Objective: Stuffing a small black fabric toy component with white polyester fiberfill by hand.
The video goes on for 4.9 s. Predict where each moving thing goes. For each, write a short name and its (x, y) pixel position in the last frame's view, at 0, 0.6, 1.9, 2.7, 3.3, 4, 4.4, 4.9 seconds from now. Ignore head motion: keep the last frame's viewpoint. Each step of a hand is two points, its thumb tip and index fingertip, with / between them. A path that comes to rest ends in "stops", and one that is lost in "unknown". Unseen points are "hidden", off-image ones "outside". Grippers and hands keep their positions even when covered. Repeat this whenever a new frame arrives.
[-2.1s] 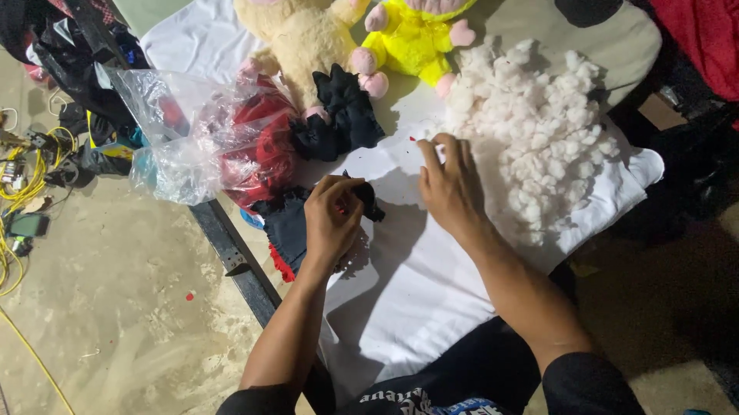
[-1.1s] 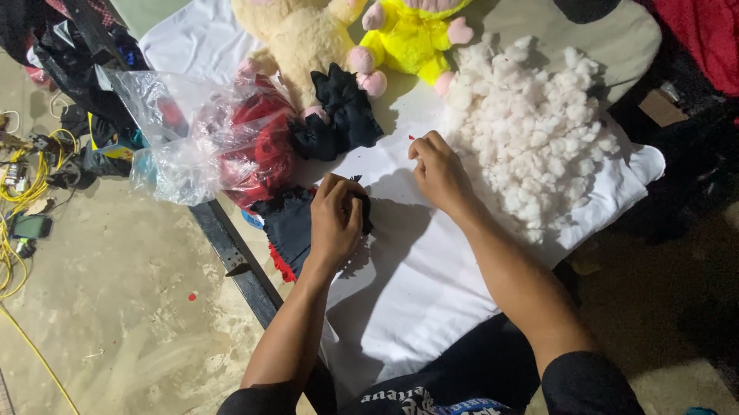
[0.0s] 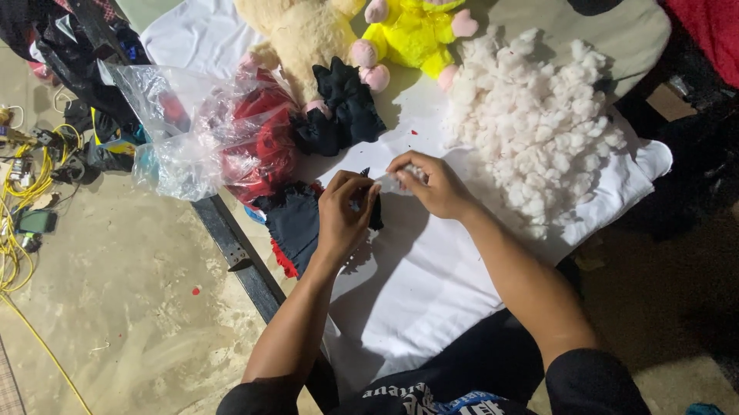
tuft of white fiberfill: (410, 175) (414, 186) (442, 159) (413, 189) (430, 179) (402, 193) (415, 182) (421, 183)
right hand: (403, 175)/(390, 175) (392, 197)/(379, 181) (422, 160)/(424, 160) (386, 198)/(383, 192) (407, 180)/(403, 184) (386, 197)/(378, 188) (396, 176)/(393, 177) (397, 180)/(402, 190)

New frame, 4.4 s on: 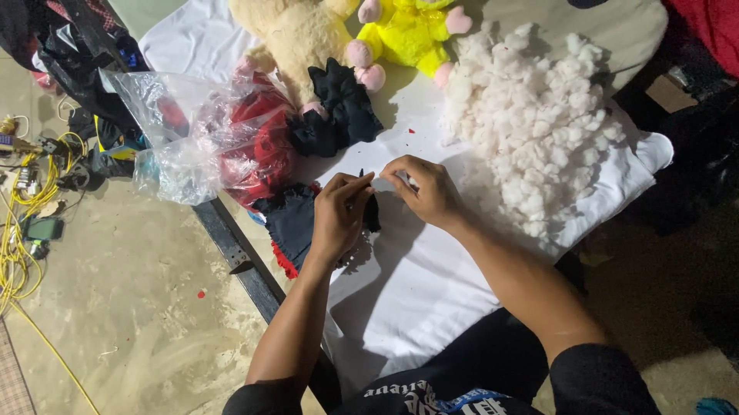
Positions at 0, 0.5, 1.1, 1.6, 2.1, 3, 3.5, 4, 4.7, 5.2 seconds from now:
tuft of white fiberfill: (408, 181) (413, 182) (407, 166) (405, 176) (407, 185) (404, 185) (419, 159) (400, 168) (401, 172) (413, 170)
left hand: (369, 188)/(374, 175) (363, 188)/(357, 183) (359, 188)/(368, 181) (362, 196)/(375, 184) (371, 195)/(376, 183) (375, 198)/(378, 189) (366, 187)/(369, 176) (372, 189)/(369, 177) (370, 193)/(372, 190) (370, 192)/(371, 190)
right hand: (388, 176)/(385, 177) (389, 179)/(394, 189) (410, 173)/(394, 163) (395, 177)/(385, 177) (385, 183)/(385, 187) (386, 189)/(378, 189) (422, 164)/(418, 143) (398, 172)/(400, 152) (395, 175)/(389, 171) (414, 180)/(399, 174)

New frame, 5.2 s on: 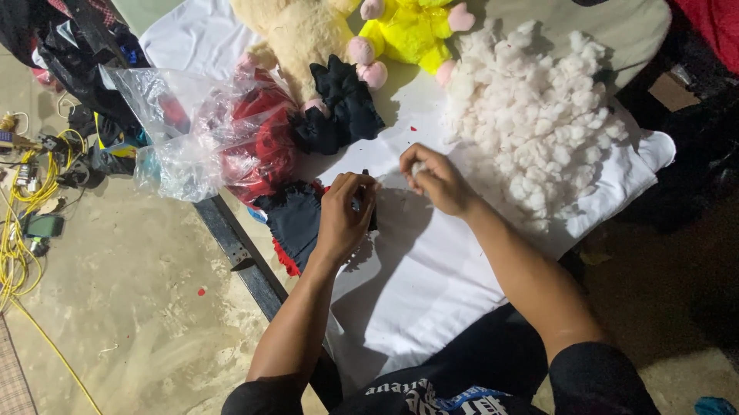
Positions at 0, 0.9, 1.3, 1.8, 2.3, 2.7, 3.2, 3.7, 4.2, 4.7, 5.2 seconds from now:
tuft of white fiberfill: (417, 168) (416, 176) (400, 179) (382, 182) hidden hidden hidden hidden hidden hidden hidden
left hand: (374, 189)/(375, 188) (378, 193)/(376, 185) (371, 189)/(371, 179) (379, 194)/(378, 182) (376, 192)/(376, 192) (372, 187)/(371, 189) (376, 196)/(377, 192) (374, 189)/(355, 169) (369, 181)/(368, 179) stops
right hand: (418, 178)/(403, 173) (393, 174)/(389, 174) (422, 160)/(411, 139) (391, 187)/(388, 173) (395, 181)/(388, 173) (420, 157)/(414, 158) (385, 187)/(377, 179) (387, 183)/(389, 190) (386, 189)/(389, 187) (397, 175)/(399, 180) (385, 174)/(382, 164)

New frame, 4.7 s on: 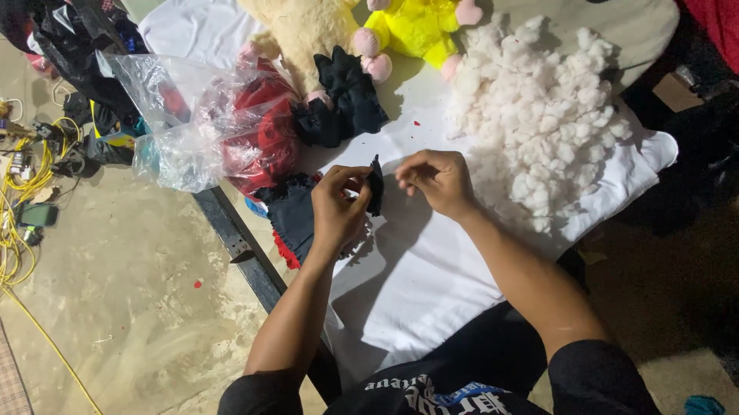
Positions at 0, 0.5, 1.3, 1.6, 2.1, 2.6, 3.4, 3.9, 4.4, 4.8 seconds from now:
small black fabric toy piece: (373, 188) (378, 186) (378, 180) (380, 180) (377, 177) (374, 177) (372, 176) (375, 177) (364, 173) (358, 172)
left hand: (366, 185)/(368, 171) (371, 183)/(370, 170) (369, 175)/(366, 163) (372, 178)/(368, 163) (371, 179)/(367, 164) (366, 177)/(359, 158) (362, 174)/(355, 156) (365, 175)/(359, 156) (353, 170)/(344, 152) (347, 170)/(338, 152)
right hand: (400, 169)/(401, 174) (387, 168)/(384, 158) (383, 195)/(386, 187) (377, 189)/(392, 186) (385, 188)/(390, 187) (384, 193)/(394, 192) (406, 176)/(394, 152) (405, 174)/(391, 158) (403, 192)/(400, 176) (412, 168)/(395, 164)

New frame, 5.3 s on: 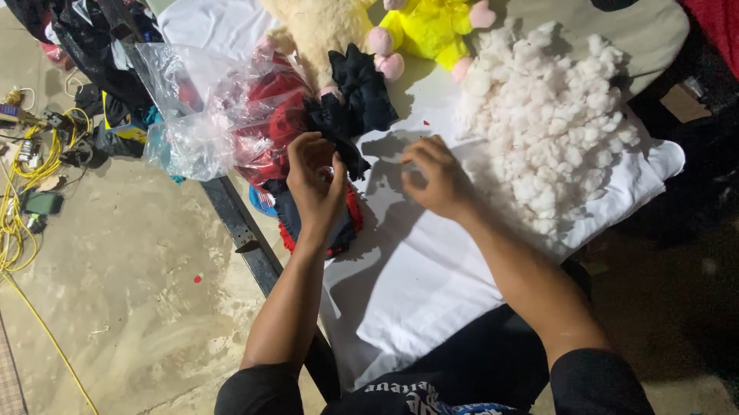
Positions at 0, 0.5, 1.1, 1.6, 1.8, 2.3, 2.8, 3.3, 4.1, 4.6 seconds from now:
small black fabric toy piece: (350, 156) (353, 164) (386, 172) (389, 174) (387, 173) (381, 174) (369, 181) (369, 180) (373, 175) (377, 174)
left hand: (338, 155)/(319, 133) (343, 162)/(331, 139) (375, 176)/(375, 167) (379, 179)/(379, 170) (377, 176)/(375, 165) (368, 174)/(367, 162) (359, 188)/(371, 176) (360, 187)/(370, 171) (359, 187)/(366, 165) (356, 185)/(366, 163)
right hand: (409, 170)/(403, 166) (391, 188)/(387, 199) (398, 171)/(407, 168) (390, 175)/(391, 171) (393, 177)/(394, 175) (425, 157)/(409, 147) (410, 172)/(400, 158) (416, 170)/(414, 168) (417, 158)/(412, 160) (410, 165)/(413, 163)

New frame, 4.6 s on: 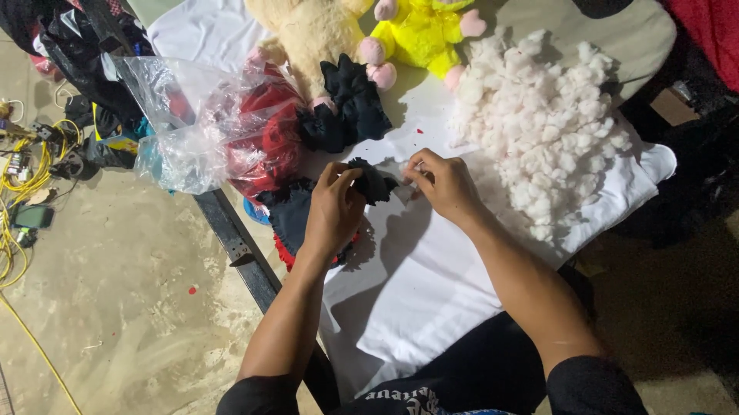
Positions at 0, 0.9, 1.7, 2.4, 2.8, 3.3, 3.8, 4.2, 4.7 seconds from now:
small black fabric toy piece: (372, 182) (369, 185) (365, 197) (364, 188) (367, 190) (376, 199) (368, 182) (373, 188) (368, 182)
small wisp of white fiberfill: (417, 171) (411, 179) (425, 170) (426, 150) (427, 143) (411, 161) (416, 164) (381, 172) (371, 194)
left hand: (351, 194)/(361, 172) (351, 190)/(359, 175) (355, 198)/(364, 187) (359, 201)/(362, 179) (357, 200)/(362, 180) (372, 205)/(382, 188) (360, 190)/(365, 172) (365, 196)/(373, 182) (372, 197)/(376, 181)
right hand: (405, 173)/(408, 170) (406, 176)/(402, 179) (408, 161)/(408, 159) (419, 144)/(414, 139) (437, 137)/(425, 138) (412, 153)/(406, 152) (408, 161)/(405, 158) (379, 171)/(379, 171) (376, 191)/(381, 187)

